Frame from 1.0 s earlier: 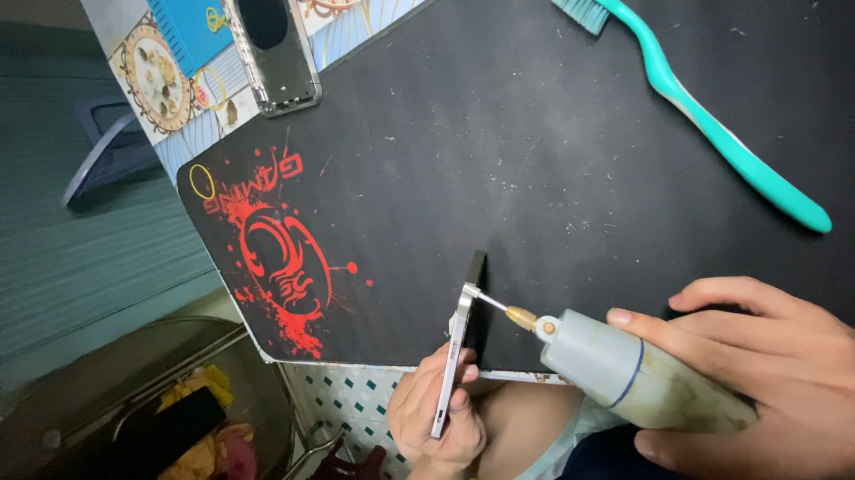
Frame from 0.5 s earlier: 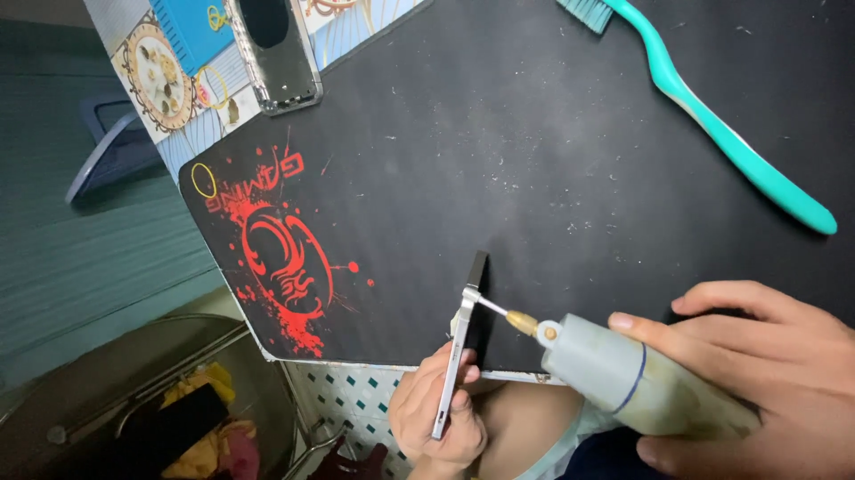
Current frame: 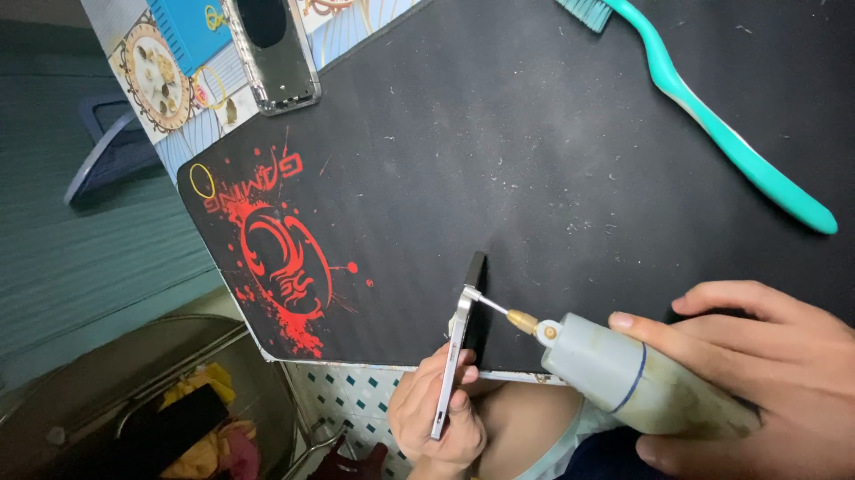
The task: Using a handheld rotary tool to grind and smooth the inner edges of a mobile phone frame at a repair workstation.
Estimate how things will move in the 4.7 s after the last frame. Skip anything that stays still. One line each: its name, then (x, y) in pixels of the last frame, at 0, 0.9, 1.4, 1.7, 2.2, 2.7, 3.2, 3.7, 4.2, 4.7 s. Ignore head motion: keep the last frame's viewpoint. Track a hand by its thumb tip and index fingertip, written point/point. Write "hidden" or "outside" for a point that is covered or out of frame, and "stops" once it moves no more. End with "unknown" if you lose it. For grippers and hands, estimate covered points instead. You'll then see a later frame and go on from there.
right hand: (647, 445)/(621, 321) (640, 460)/(620, 326) (642, 441)/(621, 322) (643, 443)/(620, 321) (641, 438)/(625, 321) (640, 442)/(621, 325) (631, 425)/(626, 330) (639, 436)/(625, 327) (641, 455)/(623, 331) (636, 420)/(627, 323)

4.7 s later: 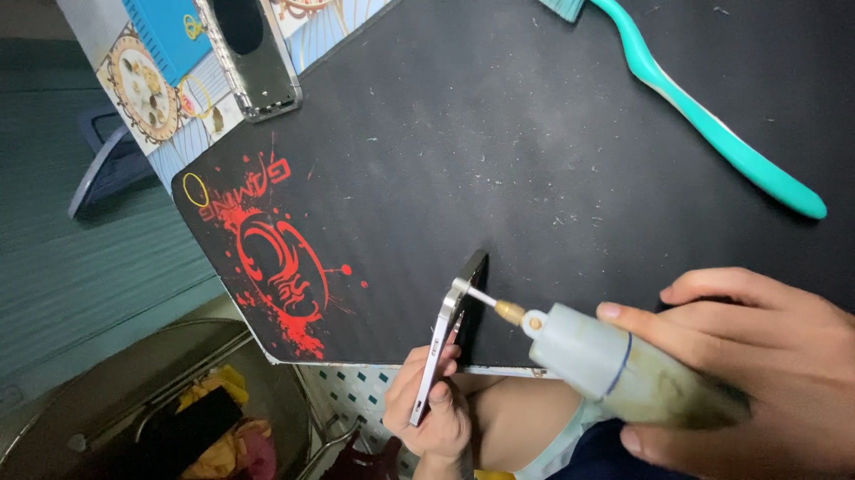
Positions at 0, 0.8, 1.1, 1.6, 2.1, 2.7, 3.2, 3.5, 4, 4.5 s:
gray handheld rotary tool: (615, 364) (612, 367) (612, 366) (612, 366) (614, 373) (613, 374) (615, 375) (614, 377) (613, 367) (622, 387)
right hand: (627, 418)/(613, 320) (631, 436)/(613, 305) (623, 435)/(613, 301) (632, 436)/(611, 302) (638, 447)/(611, 306) (636, 449)/(609, 305) (635, 446)/(611, 307) (634, 447)/(612, 308) (631, 442)/(610, 303) (644, 468)/(611, 321)

